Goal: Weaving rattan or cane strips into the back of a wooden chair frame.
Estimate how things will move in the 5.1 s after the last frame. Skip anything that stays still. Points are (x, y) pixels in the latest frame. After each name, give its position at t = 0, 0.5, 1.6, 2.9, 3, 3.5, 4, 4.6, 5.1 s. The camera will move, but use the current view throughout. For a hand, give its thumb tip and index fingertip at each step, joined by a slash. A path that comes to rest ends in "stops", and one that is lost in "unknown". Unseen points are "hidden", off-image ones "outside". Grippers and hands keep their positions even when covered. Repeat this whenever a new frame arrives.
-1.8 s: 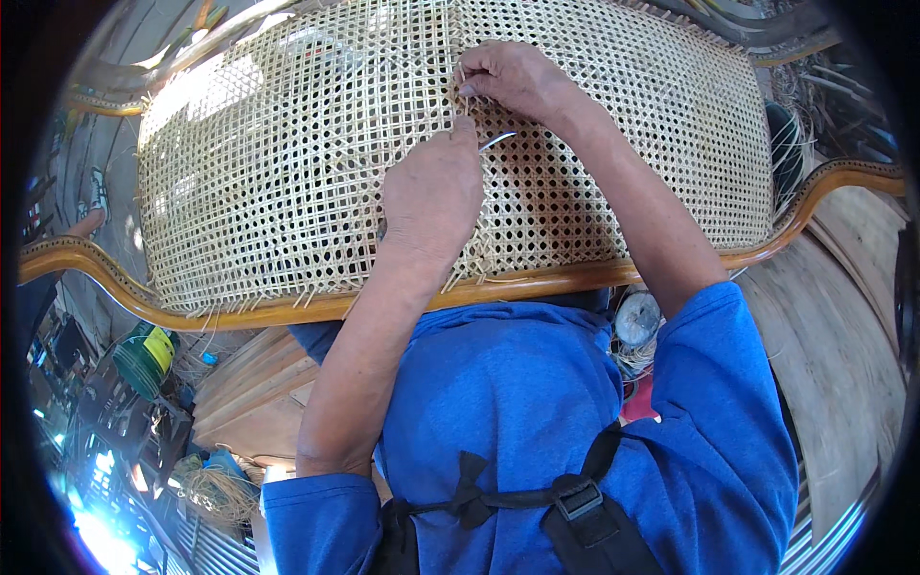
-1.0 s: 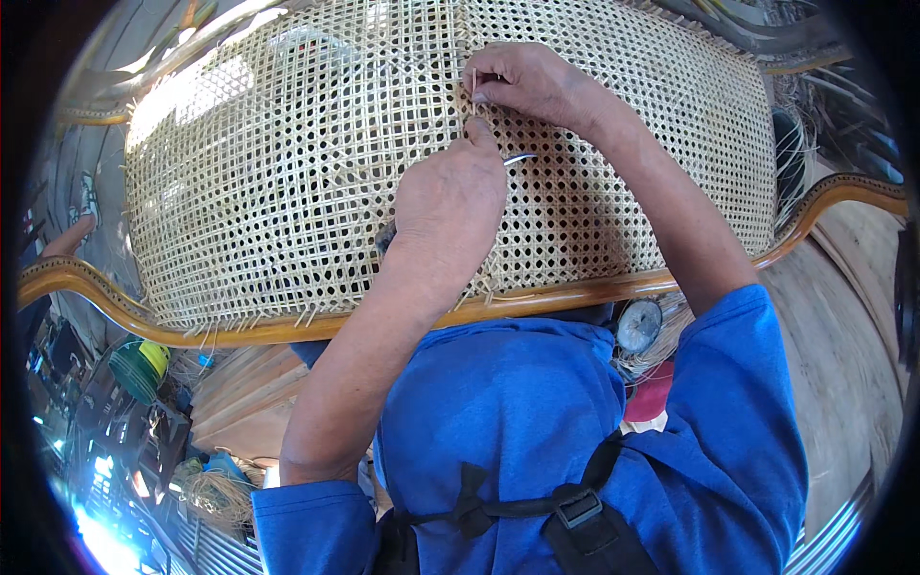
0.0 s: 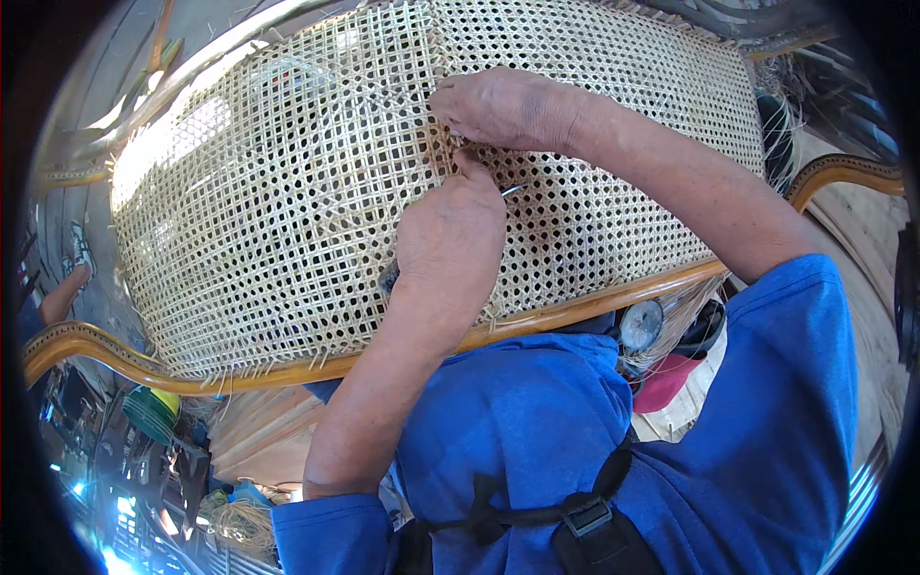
small knife with dark wrapped handle: (453, 230) (352, 323) (341, 269) (340, 252) (295, 303) (290, 395) (327, 283) (336, 277) (312, 294)
short pale cane strip: (456, 141) (396, 259) (411, 219) (418, 225) (383, 245) (351, 311) (409, 243) (411, 238) (395, 250)
left hand: (465, 206)/(455, 162) (352, 280)/(348, 262) (365, 253)/(353, 253) (376, 244)/(353, 245) (347, 268)/(324, 273) (311, 357)/(300, 372) (358, 267)/(353, 266) (374, 262)/(369, 260) (363, 273)/(342, 277)
right hand: (464, 127)/(466, 119) (428, 145)/(418, 138) (429, 217)/(428, 201) (425, 220)/(426, 202) (425, 218)/(420, 199) (388, 223)/(395, 214) (427, 233)/(441, 225) (426, 235)/(444, 227) (418, 234)/(406, 217)

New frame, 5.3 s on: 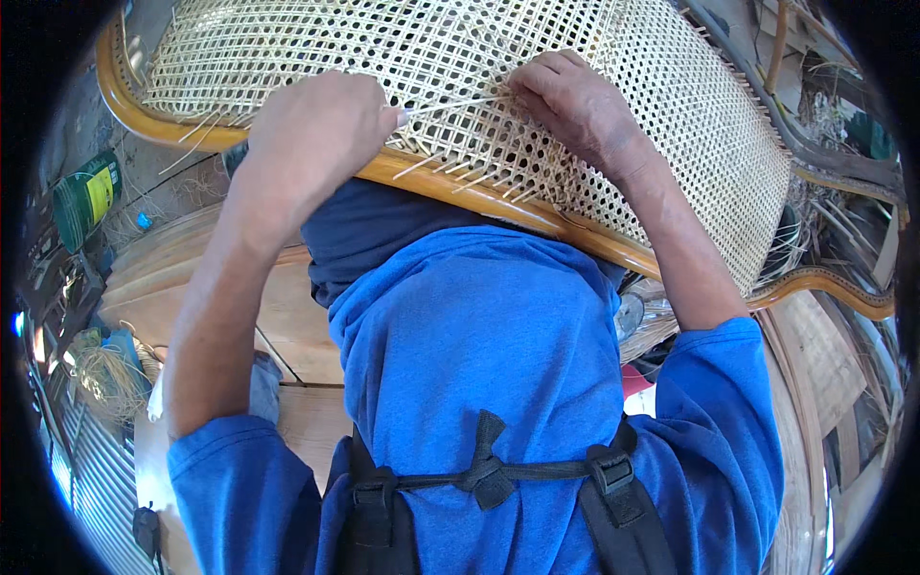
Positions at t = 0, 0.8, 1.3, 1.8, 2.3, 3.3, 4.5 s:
small knife with dark wrapped handle: (309, 137) (408, 86) (423, 98) (433, 84) (424, 68) (432, 74) (424, 81)
short pale cane strip: (453, 105) (510, 104) (513, 103) (516, 98) (505, 92) (514, 92) (506, 102)
left hand: (394, 109)/(347, 124) (458, 88)/(448, 87) (470, 100)/(458, 99) (469, 91)/(463, 83) (461, 85)/(464, 74) (481, 90)/(457, 79) (459, 96)/(455, 90)
right hand: (523, 97)/(517, 77) (521, 105)/(530, 114) (523, 112)/(533, 118) (528, 102)/(540, 108) (509, 91)/(520, 83) (506, 89)/(515, 81) (513, 112)/(520, 115)

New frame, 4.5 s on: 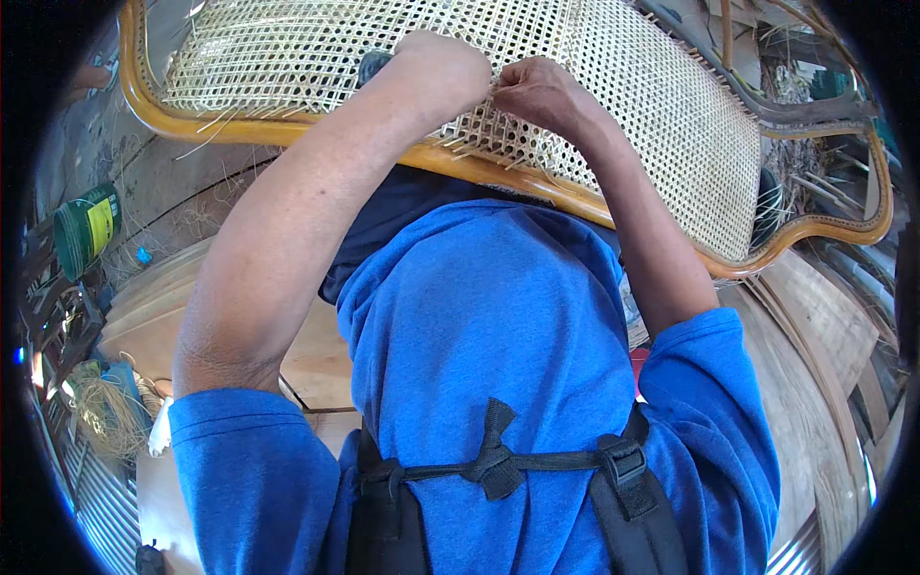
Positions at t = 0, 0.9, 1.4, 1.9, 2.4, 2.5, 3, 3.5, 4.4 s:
small knife with dark wrapped handle: (420, 78) (402, 95) (404, 87) (403, 94) (325, 149) (331, 141) (379, 110) (364, 120) (365, 148)
short pale cane strip: (492, 92) (462, 93) (479, 92) (473, 97) (431, 107) (431, 103) (456, 92) (447, 97) (417, 110)
left hand: (451, 86)/(446, 85) (427, 94)/(425, 92) (434, 88)/(433, 88) (446, 92)/(434, 90) (384, 116)/(352, 132) (386, 112)/(350, 135) (452, 78)/(407, 118) (411, 94)/(390, 112) (411, 111)/(396, 138)
right hand: (498, 100)/(504, 106) (468, 98)/(482, 97) (495, 94)/(505, 104) (478, 98)/(499, 104) (483, 86)/(484, 79) (479, 84)/(482, 78) (475, 97)/(470, 88) (477, 92)/(471, 81) (434, 98)/(423, 93)

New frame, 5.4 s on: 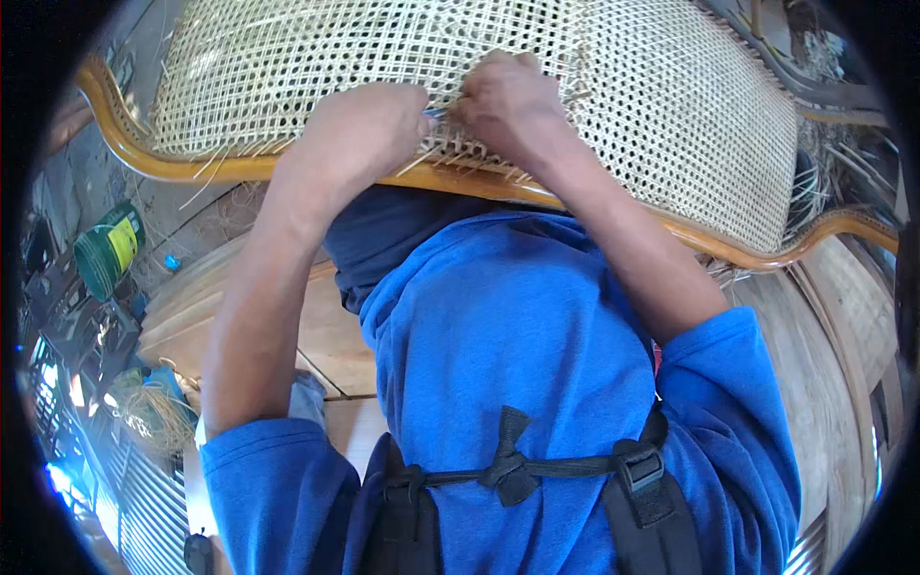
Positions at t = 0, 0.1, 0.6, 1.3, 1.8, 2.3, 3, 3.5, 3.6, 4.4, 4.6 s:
small knife with dark wrapped handle: (367, 132) (367, 126) (322, 179) (341, 154) (361, 145) (364, 143) (333, 170) (333, 191) (334, 189) (350, 120) (343, 129)
short pale cane strip: (441, 115) (450, 110) (425, 131) (414, 136) (433, 132) (428, 133) (414, 156) (391, 168) (395, 167) (430, 158) (424, 155)
left hand: (420, 114)/(403, 119) (428, 109)/(405, 112) (384, 147)/(347, 163) (381, 124)/(358, 136) (408, 130)/(394, 136) (405, 132)/(395, 133) (388, 137)/(354, 148) (377, 157)/(354, 179) (376, 160)/(358, 177) (384, 127)/(379, 125) (381, 134)/(374, 130)
right hand: (469, 103)/(476, 98) (463, 107)/(467, 98) (452, 110)/(452, 102) (450, 113)/(472, 122) (456, 120)/(476, 126) (451, 123)/(466, 124) (451, 113)/(451, 103) (408, 129)/(420, 128) (422, 132)/(438, 131) (430, 127)/(444, 123) (433, 126)/(441, 123)

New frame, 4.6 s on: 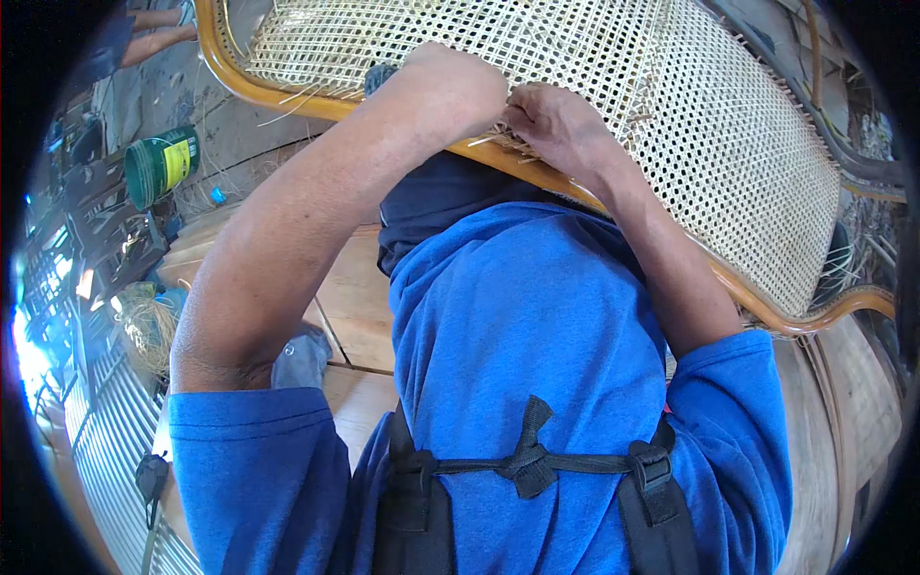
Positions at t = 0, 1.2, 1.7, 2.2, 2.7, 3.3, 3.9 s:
small knife with dark wrapped handle: (431, 93) (386, 109) (422, 133) (429, 142) (428, 160) (438, 158) (381, 197)
left hand: (464, 106)/(457, 103) (440, 122)/(413, 131) (483, 124)/(442, 132) (474, 129)/(450, 140) (475, 143)/(454, 150) (474, 138)/(459, 143) (396, 141)/(402, 171)
right hand: (510, 115)/(517, 116) (504, 117)/(510, 114) (560, 110)/(570, 119) (562, 129)/(571, 127) (549, 120)/(560, 123) (517, 119)/(529, 122) (622, 163)/(627, 171)

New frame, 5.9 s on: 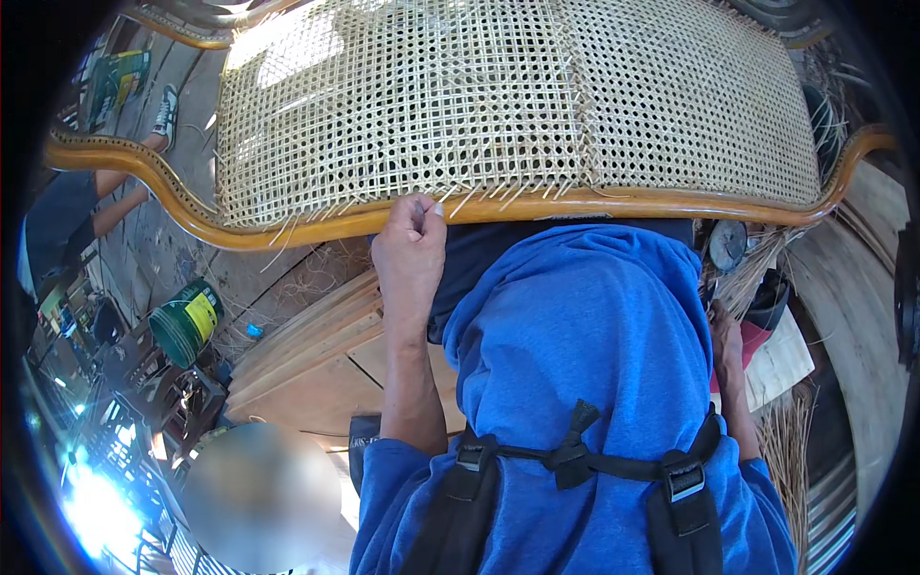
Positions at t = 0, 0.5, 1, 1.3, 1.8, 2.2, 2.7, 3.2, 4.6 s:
small knife with dark wrapped handle: (420, 266) (398, 270) (378, 274) (349, 256) (335, 263) (660, 295) (742, 416) hidden hidden
long thin cane strip: hidden hidden hidden hidden (714, 250) (735, 257) (686, 326) (674, 343) hidden
left hand: (438, 207)/(435, 210) (425, 206)/(423, 206) (350, 226)/(366, 237) (320, 204)/(343, 227) (339, 189)/(347, 216) (716, 296)/(704, 272) (729, 375)/(714, 346) unknown
right hand: (701, 318)/(709, 312) (711, 315)/(710, 318) (717, 214)/(712, 218) (746, 223)/(741, 228) (700, 264)/(700, 258) (659, 307)/(655, 296) (675, 322)/(673, 309) (665, 308)/(666, 301) unknown

